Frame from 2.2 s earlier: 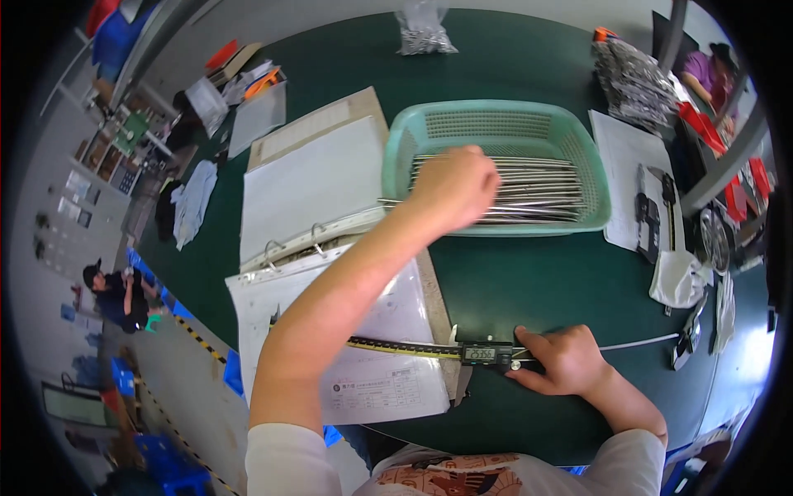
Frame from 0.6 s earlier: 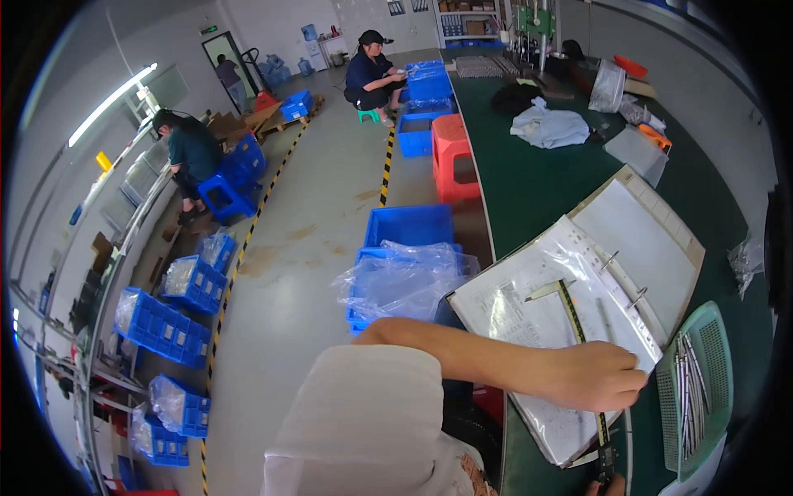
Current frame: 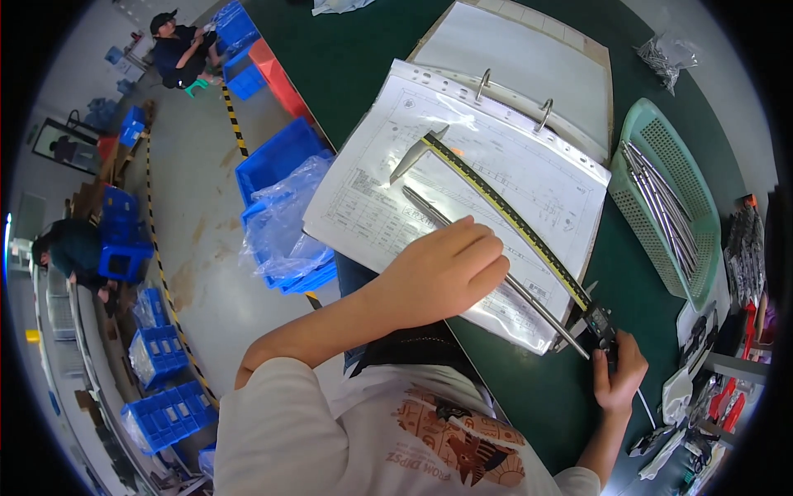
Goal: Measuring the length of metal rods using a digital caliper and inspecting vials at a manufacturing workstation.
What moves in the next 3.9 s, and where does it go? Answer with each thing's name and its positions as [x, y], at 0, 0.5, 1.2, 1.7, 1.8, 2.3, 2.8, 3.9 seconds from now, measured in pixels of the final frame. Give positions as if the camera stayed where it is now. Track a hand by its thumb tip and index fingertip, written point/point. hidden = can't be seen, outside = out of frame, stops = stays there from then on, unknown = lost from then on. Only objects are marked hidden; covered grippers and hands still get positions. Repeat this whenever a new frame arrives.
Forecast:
long digital caliper: [535, 243] [533, 242] [532, 243] [534, 242] [534, 242] [534, 248] [532, 267] [533, 270]
steel rod: [501, 272] [490, 260] [483, 260] [482, 259] [482, 258] [484, 261] [473, 267] [465, 270]
left hand: [481, 276]/[495, 264] [473, 266]/[486, 252] [468, 267]/[480, 255] [465, 262]/[481, 254] [466, 262]/[482, 255] [464, 264]/[484, 258] [436, 240]/[466, 243] [434, 251]/[458, 220]
right hand: [601, 351]/[613, 334] [600, 350]/[613, 332] [600, 352]/[613, 334] [602, 353]/[612, 335] [603, 354]/[611, 335] [600, 363]/[610, 345] [587, 356]/[606, 341] [574, 359]/[605, 326]

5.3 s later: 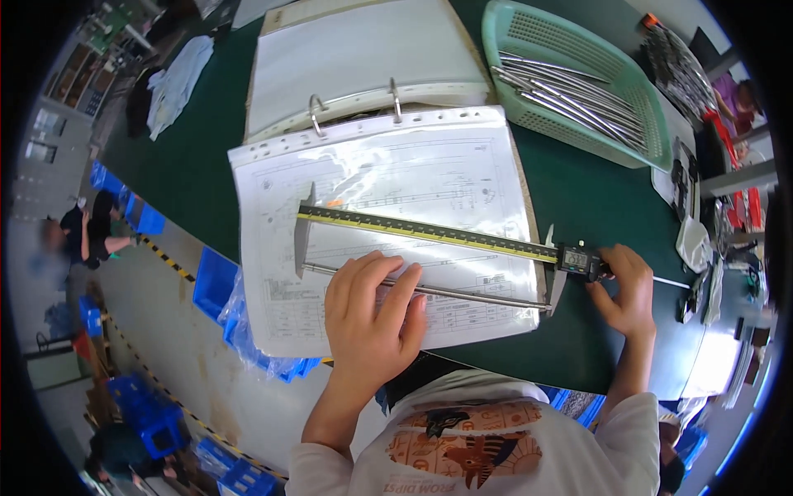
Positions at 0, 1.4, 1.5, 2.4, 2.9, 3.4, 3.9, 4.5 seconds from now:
long digital caliper: [489, 243] [481, 244] [481, 245] [485, 232] [493, 228] [495, 230] [508, 190] [504, 212]
steel rod: [428, 290] [426, 292] [428, 293] [429, 295] [384, 326] [265, 321] [332, 300] [430, 286]
left hand: [415, 298]/[415, 274] [405, 294]/[407, 283] [409, 296]/[409, 287] [430, 301]/[437, 284] [362, 331]/[360, 326] [267, 334]/[219, 295] [335, 309]/[336, 284] [459, 303]/[463, 295]
right hand: [594, 284]/[602, 263] [589, 282]/[593, 260] [591, 286]/[596, 263] [596, 280]/[601, 257] [601, 281]/[605, 258] [604, 287]/[610, 263] [619, 285]/[627, 262] [611, 297]/[617, 271]

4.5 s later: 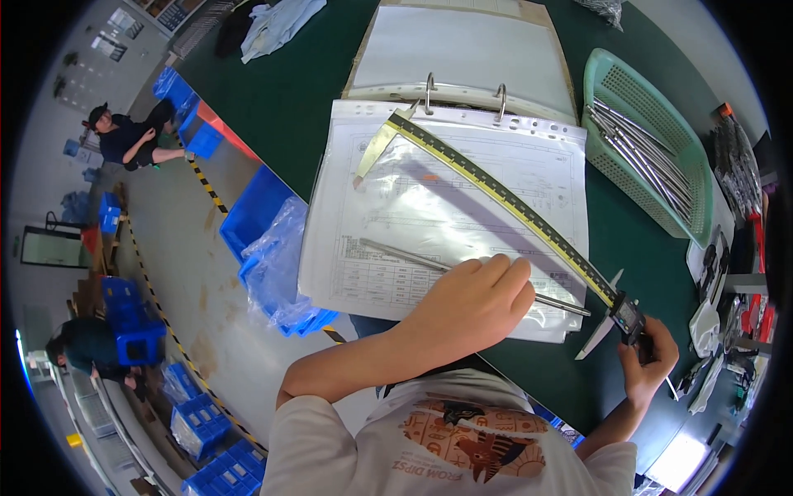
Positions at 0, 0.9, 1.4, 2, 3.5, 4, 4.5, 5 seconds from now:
long digital caliper: [554, 238] [549, 221] [556, 232] [535, 259] [535, 253] [538, 246] stops
steel rod: [477, 278] [469, 284] [468, 282] [462, 291] [467, 288] [467, 283] stops
left hand: [497, 301]/[504, 294] [487, 316]/[496, 305] [494, 313]/[503, 301] [483, 310]/[492, 298] [488, 307]/[497, 297] stops
right hand: [624, 344]/[636, 322] [622, 332]/[634, 310] [637, 341]/[647, 313] [611, 340]/[622, 310] [612, 332]/[625, 311] [621, 332]/[629, 308] stops

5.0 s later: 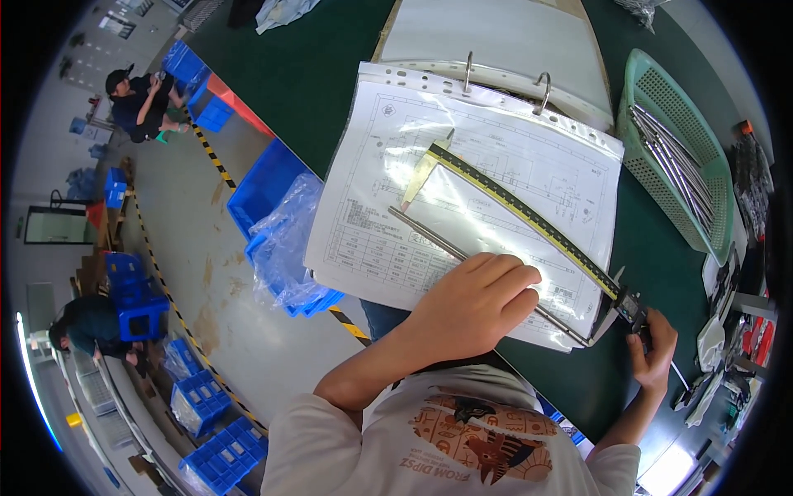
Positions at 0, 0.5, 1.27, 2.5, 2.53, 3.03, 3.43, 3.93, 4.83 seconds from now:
long digital caliper: [560, 242] [561, 239] [560, 236] [547, 250] stops
steel rod: [491, 276] [491, 276] [492, 275] [482, 289] stops
right hand: [630, 335]/[641, 310] [631, 333]/[643, 308] [633, 337]/[643, 309] [625, 333]/[639, 308] [624, 335]/[639, 309] [621, 337]/[636, 316] [616, 336]/[634, 316] [611, 337]/[630, 319] [607, 341]/[629, 312]

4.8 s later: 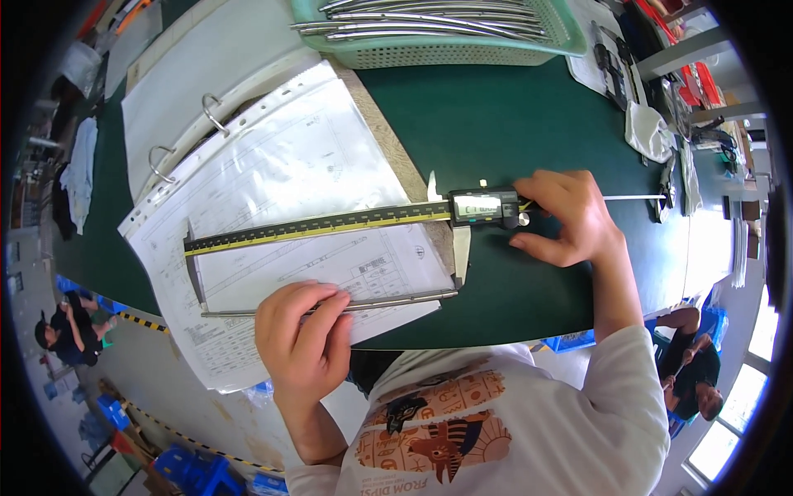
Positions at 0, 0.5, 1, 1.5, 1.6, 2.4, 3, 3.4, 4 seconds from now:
long digital caliper: [378, 217] [394, 208] [396, 203] [404, 195] [405, 193] [451, 188] [455, 187] [444, 176] [423, 165]
steel rod: [330, 308] [328, 305] [330, 301] [332, 300] [333, 299] [358, 300] [362, 302] [355, 293] [339, 285]
left hand: [344, 315]/[342, 302] [362, 310]/[362, 294] [363, 307]/[363, 293] [372, 301]/[372, 290] [373, 300]/[373, 290] [403, 313]/[397, 293] [409, 315]/[401, 294] [403, 310]/[395, 289] [389, 299]/[383, 285]
right hand: [516, 239]/[516, 193] [534, 235]/[534, 190] [537, 226]/[535, 190] [541, 219]/[541, 185] [542, 218]/[542, 183] [579, 216]/[584, 193] [580, 214]/[585, 193] [568, 213]/[562, 163] [551, 208]/[573, 176]

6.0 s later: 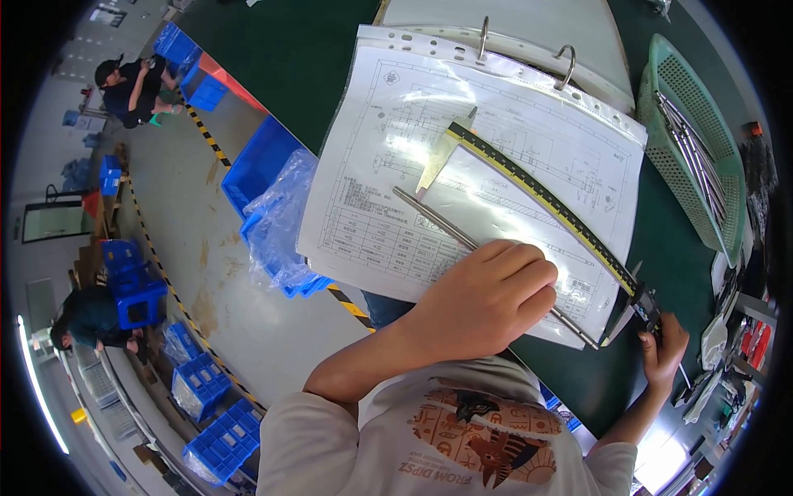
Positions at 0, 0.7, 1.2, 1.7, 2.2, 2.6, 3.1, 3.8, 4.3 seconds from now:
long digital caliper: [580, 231] [554, 235] [558, 239] [556, 242] [544, 239] [556, 239] [561, 243] [554, 241] [561, 240]
steel rod: [499, 265] [492, 276] [499, 280] [496, 281] [492, 280] [491, 274] [498, 273] stops
left hand: [533, 303]/[540, 296] [507, 293]/[517, 288] [502, 286]/[512, 282] [492, 288]/[509, 281] [494, 295]/[512, 278] [508, 297]/[528, 280] [512, 298]/[533, 282] [495, 293]/[516, 276] [511, 291]/[526, 274]
right hand: [641, 332]/[657, 323] [628, 330]/[648, 316] [617, 329]/[645, 318] [611, 328]/[640, 324] [606, 329]/[637, 322] [613, 331]/[645, 324] [616, 332]/[645, 328] [614, 335]/[640, 320] [626, 338]/[648, 305]

